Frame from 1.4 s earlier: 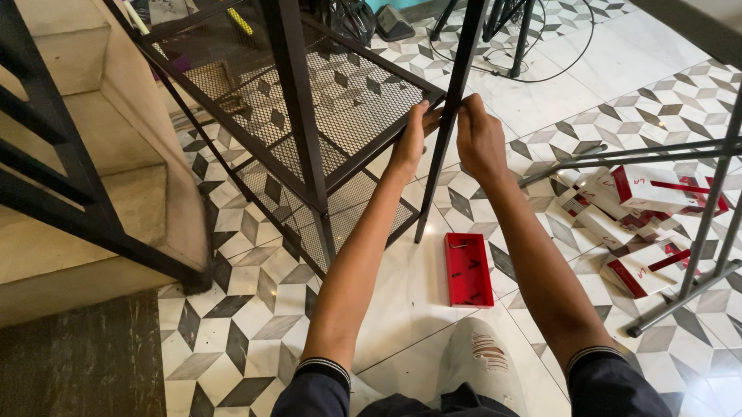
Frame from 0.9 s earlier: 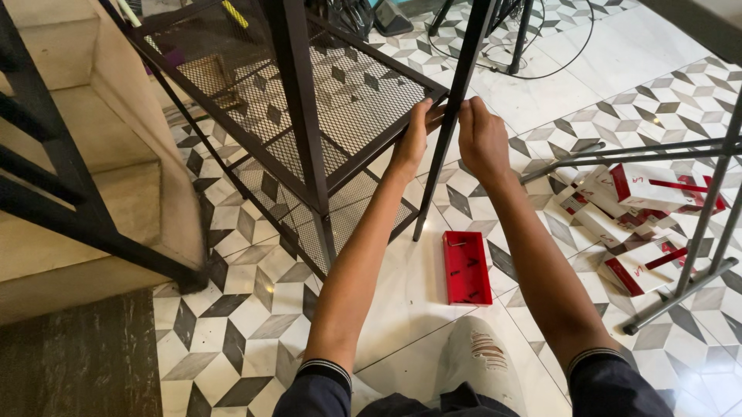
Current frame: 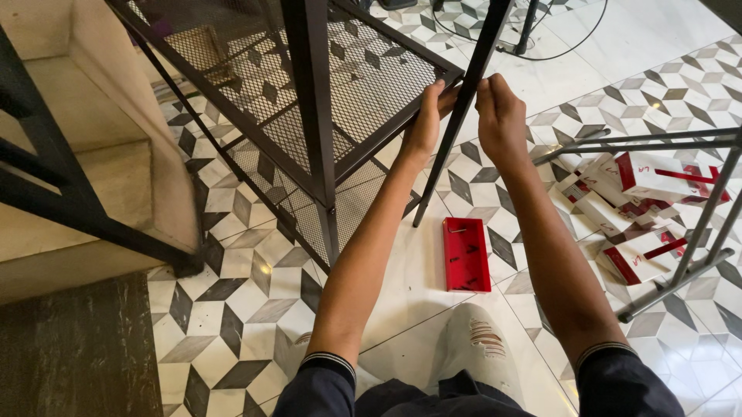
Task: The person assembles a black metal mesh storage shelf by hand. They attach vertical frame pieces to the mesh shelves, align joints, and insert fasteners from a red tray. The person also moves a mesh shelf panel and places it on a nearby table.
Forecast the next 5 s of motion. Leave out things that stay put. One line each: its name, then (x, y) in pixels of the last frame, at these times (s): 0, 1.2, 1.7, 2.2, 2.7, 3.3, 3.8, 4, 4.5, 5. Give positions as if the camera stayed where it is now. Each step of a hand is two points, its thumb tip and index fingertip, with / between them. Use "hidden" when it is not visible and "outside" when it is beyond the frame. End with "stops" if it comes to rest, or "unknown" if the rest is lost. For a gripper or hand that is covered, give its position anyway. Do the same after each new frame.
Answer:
black metal mesh shelf unit: (311, 87) (301, 77) (298, 77) (299, 74) (293, 74) stops
left hand: (436, 84)/(460, 85) (430, 85)/(451, 89) (428, 86)/(447, 90) (427, 87)/(435, 84) stops
right hand: (482, 81)/(481, 99) (473, 86)/(477, 96) (474, 88)/(474, 96) (473, 88)/(478, 95) (468, 88)/(472, 99) (469, 88)/(473, 96) (471, 80)/(465, 98) (470, 87)/(473, 96) stops

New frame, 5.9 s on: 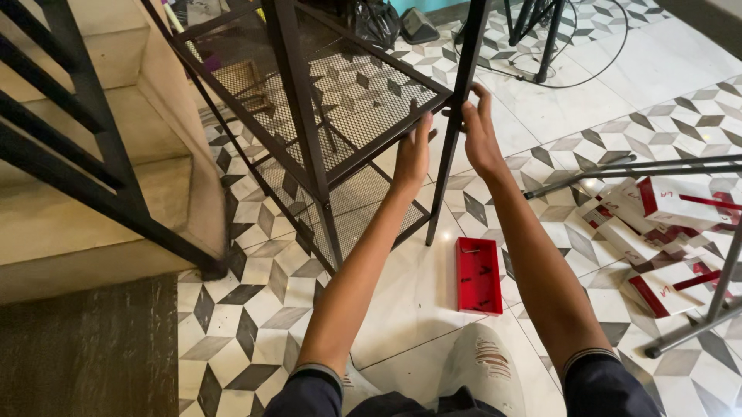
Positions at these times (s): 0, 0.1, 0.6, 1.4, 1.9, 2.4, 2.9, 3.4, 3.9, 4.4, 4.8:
black metal mesh shelf unit: (313, 98) (313, 97) (309, 107) (362, 134) (363, 139) (366, 141) (370, 141) (359, 131) stops
left hand: (426, 114)/(429, 108) (423, 137)/(417, 126) (323, 181)/(282, 160) (331, 196)/(277, 189) (447, 163)/(446, 133) (452, 143)/(465, 129) (477, 191)/(470, 190) (448, 128)/(460, 124) (450, 130)/(464, 128) (452, 132)/(459, 127) (455, 135)/(468, 132)
right hand: (468, 102)/(464, 86) (470, 101)/(453, 84) (459, 98)/(439, 84) (486, 146)/(472, 126) (486, 164)/(495, 160) (490, 159)/(498, 166) (490, 157)/(501, 161) (494, 147)/(495, 159) (493, 146)/(493, 160) (494, 148)/(498, 158) (494, 161)/(506, 157)

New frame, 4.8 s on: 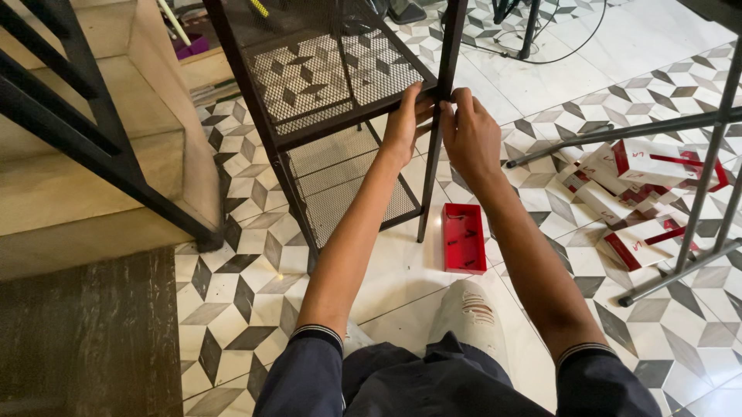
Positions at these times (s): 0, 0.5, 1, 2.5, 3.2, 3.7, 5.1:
black metal mesh shelf unit: (329, 86) (331, 85) (332, 85) (336, 89) (385, 149) stops
small silver hex key: (457, 218) (457, 218) (457, 218) (457, 218) (457, 218) (457, 218) (431, 249)
left hand: (415, 87)/(430, 87) (420, 91)/(440, 95) (422, 91)/(442, 97) (420, 92)/(439, 97) (425, 189)/(416, 171) (430, 256)/(424, 238) (431, 279)/(425, 258)
right hand: (444, 105)/(455, 102) (449, 103)/(460, 109) (453, 101)/(455, 116) (462, 103)/(458, 125) (431, 183)/(429, 182) (440, 245)/(438, 241) (435, 278)/(432, 269)

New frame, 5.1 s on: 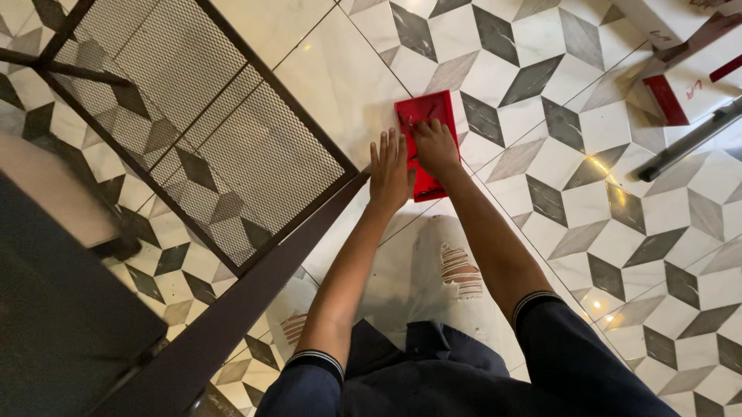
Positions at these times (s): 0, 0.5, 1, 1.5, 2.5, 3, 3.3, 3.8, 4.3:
small silver hex key: (409, 122) (414, 125) (424, 131) (451, 149) (432, 142) (459, 171) (464, 176) stops
left hand: (414, 170)/(401, 136) (408, 179)/(397, 148) (421, 184)/(409, 148) (377, 176)/(361, 133) (296, 106)/(344, 17) (378, 150)/(347, 111) (398, 168)/(374, 129) (438, 376)/(397, 379) unknown
right hand: (422, 149)/(416, 133) (429, 160)/(430, 150) (434, 147)/(430, 141) (467, 70)/(456, 49) (447, 73)/(440, 45) (453, 105)/(444, 96) (475, 112)/(466, 102) (547, 228)/(551, 185) unknown

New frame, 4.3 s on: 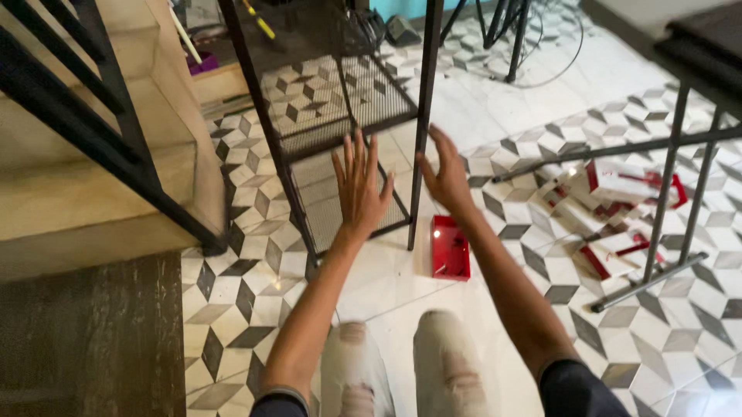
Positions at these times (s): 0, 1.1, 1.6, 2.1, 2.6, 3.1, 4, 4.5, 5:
black mesh shelf panel: (710, 41) (710, 41) (710, 41) (710, 41) (710, 41) (710, 41) outside outside outside
left hand: (395, 168)/(373, 134) (489, 115)/outside outside outside outside outside outside outside outside
right hand: (417, 154)/(429, 127) (612, 36)/outside outside outside outside outside outside outside outside

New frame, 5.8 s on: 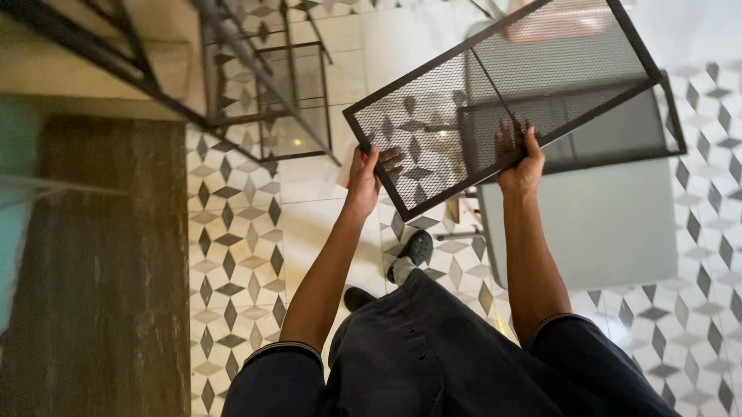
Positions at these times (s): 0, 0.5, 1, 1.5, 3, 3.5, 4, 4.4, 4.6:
black mesh shelf panel: (499, 98) (339, 70) outside outside outside outside outside outside outside
left hand: (374, 147)/(376, 141) (271, 138)/(275, 132) (213, 70)/(202, 49) outside outside outside outside outside outside
right hand: (536, 129)/(525, 122) (431, 77)/(420, 70) outside outside outside outside outside outside outside

